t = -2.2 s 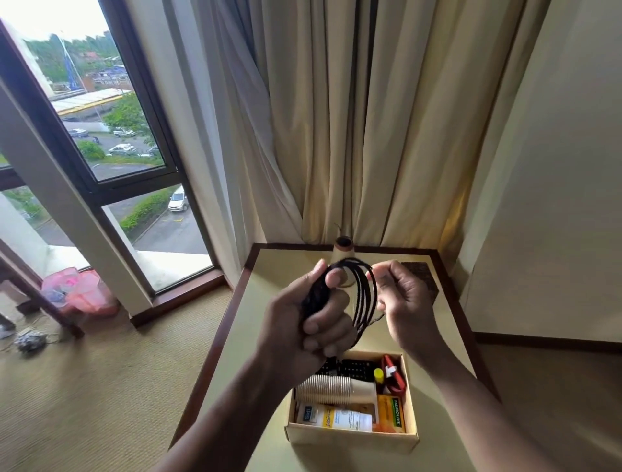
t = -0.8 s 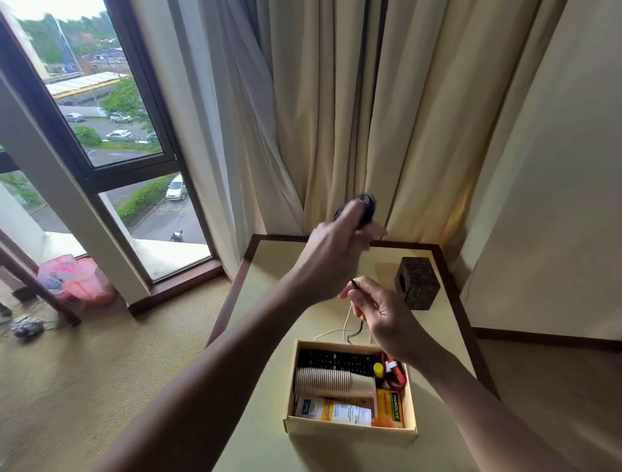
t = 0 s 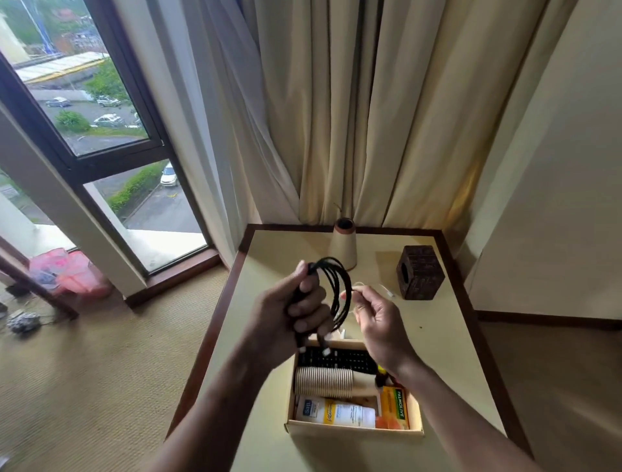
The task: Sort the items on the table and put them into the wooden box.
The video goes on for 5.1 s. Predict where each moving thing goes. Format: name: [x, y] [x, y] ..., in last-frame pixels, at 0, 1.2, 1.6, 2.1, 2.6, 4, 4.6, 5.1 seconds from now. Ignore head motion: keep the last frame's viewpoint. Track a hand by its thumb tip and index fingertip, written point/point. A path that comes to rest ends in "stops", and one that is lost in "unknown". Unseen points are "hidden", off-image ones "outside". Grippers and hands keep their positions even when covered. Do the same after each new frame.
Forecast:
black cable: [328, 292] [363, 324] [357, 321] [358, 333] [363, 329] [357, 319] [360, 317] [373, 337]
left hand: [312, 265]/[311, 291] [354, 274]/[341, 318] [360, 283]/[352, 319] [361, 293]/[358, 321] [358, 278]/[340, 310] [344, 269]/[336, 298] [348, 270]/[342, 300] [362, 281]/[356, 318]
right hand: [354, 297]/[343, 300] [376, 283]/[365, 293] [381, 277]/[370, 291] [371, 283]/[366, 296] [385, 302]/[373, 299] [362, 359]/[359, 287] [362, 338]/[361, 288] [389, 302]/[418, 287]

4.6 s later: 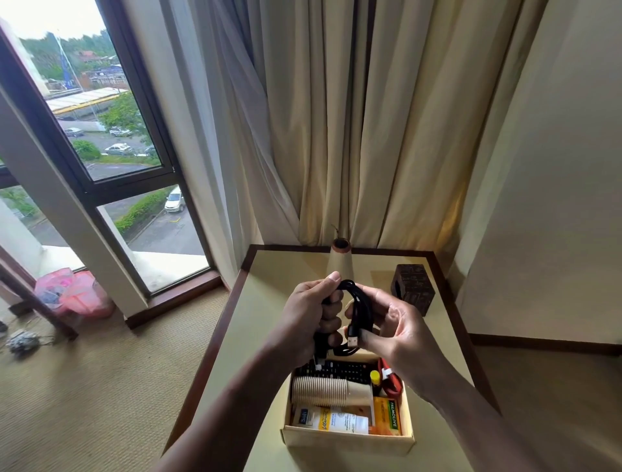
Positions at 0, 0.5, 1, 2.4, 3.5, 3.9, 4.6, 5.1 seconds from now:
black cable: [348, 315] [360, 333] [361, 336] [379, 410] [377, 413] [376, 408] [384, 411] [384, 411]
left hand: [338, 275]/[333, 300] [350, 285]/[344, 315] [357, 289]/[350, 316] [329, 399]/[328, 375] [328, 402]/[327, 378] [318, 377]/[305, 349] [318, 364]/[296, 339] [317, 366]/[297, 342]
right hand: [349, 333]/[348, 290] [373, 302]/[399, 291] [372, 322]/[369, 302] [385, 386]/[383, 383] [394, 415]/[389, 413] [367, 414]/[376, 419] [343, 339]/[352, 343] [331, 336]/[342, 339]

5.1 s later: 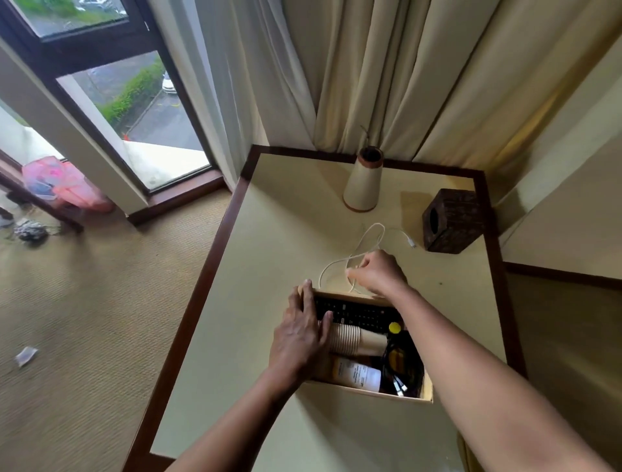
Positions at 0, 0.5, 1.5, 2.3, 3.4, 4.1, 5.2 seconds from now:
white cable: [358, 255] [386, 285] [432, 300] [457, 279] [436, 366] [373, 307] [392, 345]
left hand: [329, 310]/[306, 279] [384, 291]/[387, 283] [410, 237]/[427, 290] [408, 255]/[410, 284] [424, 330]/[431, 385] [391, 294]/[382, 312] [425, 281]/[393, 330]
right hand: [348, 274]/[360, 277] [412, 249]/[411, 277] [479, 211]/[443, 225] [457, 285]/[440, 285] [461, 328]/[466, 300] [427, 352]/[399, 348] [397, 365]/[393, 333]

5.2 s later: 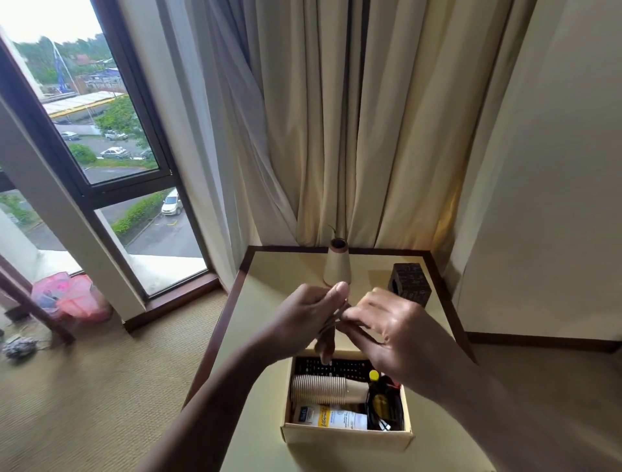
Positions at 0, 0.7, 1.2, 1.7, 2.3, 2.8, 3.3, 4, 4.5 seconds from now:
white cable: [335, 319] [347, 335] [348, 324] [360, 350] [377, 393] [379, 399] [381, 404] stops
left hand: [349, 288]/[342, 324] [347, 297]/[344, 311] [349, 284]/[350, 281] [352, 323]/[363, 316] [324, 394]/[325, 373] stops
right hand: [341, 333]/[338, 317] [360, 300]/[358, 289] [369, 296]/[358, 283] [369, 332]/[361, 319] [398, 387]/[390, 380] [377, 398]/[394, 382] [381, 424]/[391, 395] [408, 429]/[383, 386] [407, 412]/[402, 414]

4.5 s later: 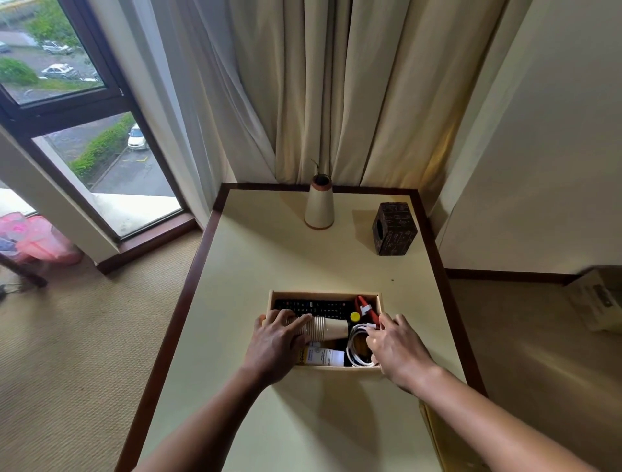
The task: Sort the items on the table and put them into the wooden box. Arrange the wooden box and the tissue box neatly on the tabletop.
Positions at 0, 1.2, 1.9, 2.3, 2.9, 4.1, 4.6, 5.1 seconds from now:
white cable: [363, 346] [282, 207] stops
wooden box: [325, 334] [324, 331] [265, 245] [259, 217] [259, 209] [256, 205] stops
dark patterned tissue box: [394, 229] [394, 229] [394, 229] [394, 229] [394, 229] [394, 229] [380, 220] [359, 218]
left hand: [306, 336]/[307, 315] [268, 323]/[275, 309] [217, 231]/[224, 220] [214, 199]/[223, 194] [210, 202]/[219, 203] [262, 245]/[252, 231] [299, 273]/[288, 254] [300, 274]/[290, 255]
right hand: [386, 349]/[381, 350] [379, 326]/[382, 307] [300, 227]/[308, 215] [288, 201]/[290, 196] [310, 214]/[335, 199] [347, 215]/[358, 200] [376, 215]/[394, 205] [369, 213]/[375, 213]

